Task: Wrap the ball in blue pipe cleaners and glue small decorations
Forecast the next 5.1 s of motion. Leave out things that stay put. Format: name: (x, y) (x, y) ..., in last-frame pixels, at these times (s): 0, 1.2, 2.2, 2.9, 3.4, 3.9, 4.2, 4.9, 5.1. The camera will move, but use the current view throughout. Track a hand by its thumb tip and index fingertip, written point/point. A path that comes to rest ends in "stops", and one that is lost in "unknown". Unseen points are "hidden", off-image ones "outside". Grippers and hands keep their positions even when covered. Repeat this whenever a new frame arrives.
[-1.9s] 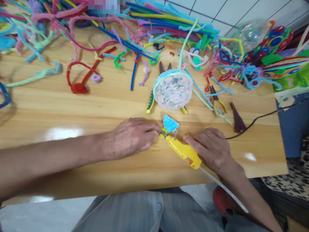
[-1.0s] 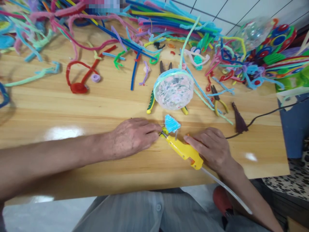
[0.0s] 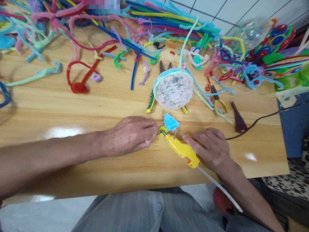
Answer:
yellow hot glue gun: (183, 151) (181, 151) (191, 149) (188, 158) (239, 164) (293, 127) (290, 127) stops
dark purple tassel with cord: (157, 134) (144, 132) (146, 124) (149, 130) (148, 130) (154, 128) (131, 153) (160, 137) (201, 153)
left hand: (155, 137)/(152, 139) (150, 132)/(146, 138) (152, 126)/(153, 128) (165, 138)/(162, 131) (159, 135)/(159, 130) (160, 132)/(157, 129) (162, 135)/(161, 128) (163, 154)/(170, 127) (163, 157)/(165, 128)
right hand: (191, 139)/(183, 137) (190, 140)/(181, 137) (195, 143)/(187, 134) (192, 147)/(182, 138) (217, 147)/(214, 138) (275, 125)/(268, 129) unknown

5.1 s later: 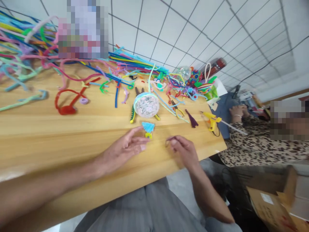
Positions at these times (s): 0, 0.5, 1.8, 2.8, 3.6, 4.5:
blue and yellow pipe cleaner ornament: (148, 130) (148, 130) (125, 102) (102, 75) stops
dark purple tassel with cord: (173, 143) (197, 112) (196, 120) stops
left hand: (148, 147)/(147, 131) (143, 148)/(141, 152) (149, 164)/(143, 163) (148, 159)/(143, 164) (159, 167)/(153, 168) (159, 165)/(153, 167)
right hand: (173, 138)/(168, 140) (198, 111)/(196, 113) (120, 105)/(114, 97) (178, 112)/(177, 120) (189, 94)/(192, 96) (215, 77)/(215, 83)

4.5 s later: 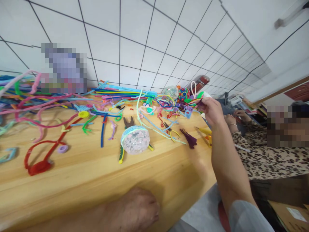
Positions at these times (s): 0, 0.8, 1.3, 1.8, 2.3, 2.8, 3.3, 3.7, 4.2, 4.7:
yellow hot glue gun: (206, 134) (206, 134) (211, 137) (208, 134) (210, 155) (170, 197) (163, 200) (164, 198) (161, 198) (158, 196)
blue and purple pipe cleaner ornament: hidden (148, 169) (150, 169) (149, 175) (147, 174) (145, 174) (144, 174) (143, 172) stops
dark purple tassel with cord: hidden (144, 207) (112, 176) (115, 179) (112, 177) (110, 177) (109, 177) stops
left hand: (157, 217)/(149, 221) (158, 181)/(158, 179) (141, 180)/(142, 182) (143, 185)/(144, 183) (142, 181)/(142, 180) (135, 182)/(140, 181) (139, 182)/(140, 184) (142, 182)/(141, 180) stops
right hand: (201, 99)/(202, 103) outside/(168, 224) (210, 144)/(215, 143) (203, 137)/(205, 136) (199, 153)/(200, 148) (173, 184)/(165, 179) (171, 186)/(161, 181) (171, 186)/(160, 179) (170, 184)/(159, 179) (168, 185)/(159, 178)

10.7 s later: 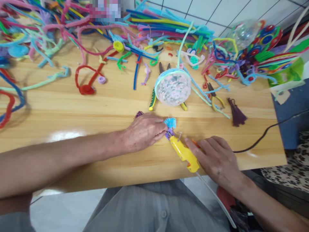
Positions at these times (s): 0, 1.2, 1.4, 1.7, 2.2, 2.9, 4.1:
yellow hot glue gun: (185, 154) (189, 153) (189, 153) (189, 153) (190, 152) (191, 150) (194, 126)
right hand: (197, 148)/(187, 141) (196, 148)/(185, 139) (196, 148)/(186, 140) (197, 147)/(187, 140) (195, 148)/(186, 140) (195, 149)/(186, 142) (189, 133)/(204, 147)

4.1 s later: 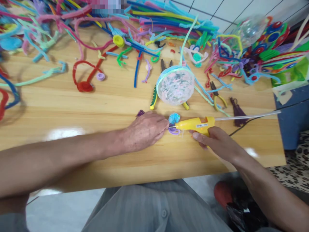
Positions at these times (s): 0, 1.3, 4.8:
yellow hot glue gun: (196, 126) (208, 137) outside
dark purple tassel with cord: (141, 114) (147, 113) (157, 125)
left hand: (166, 128)/(164, 131) (174, 139)/(175, 117) (189, 110)/(188, 102)
right hand: (191, 133)/(206, 147) (198, 141)/(198, 143) (231, 154)/(228, 147)

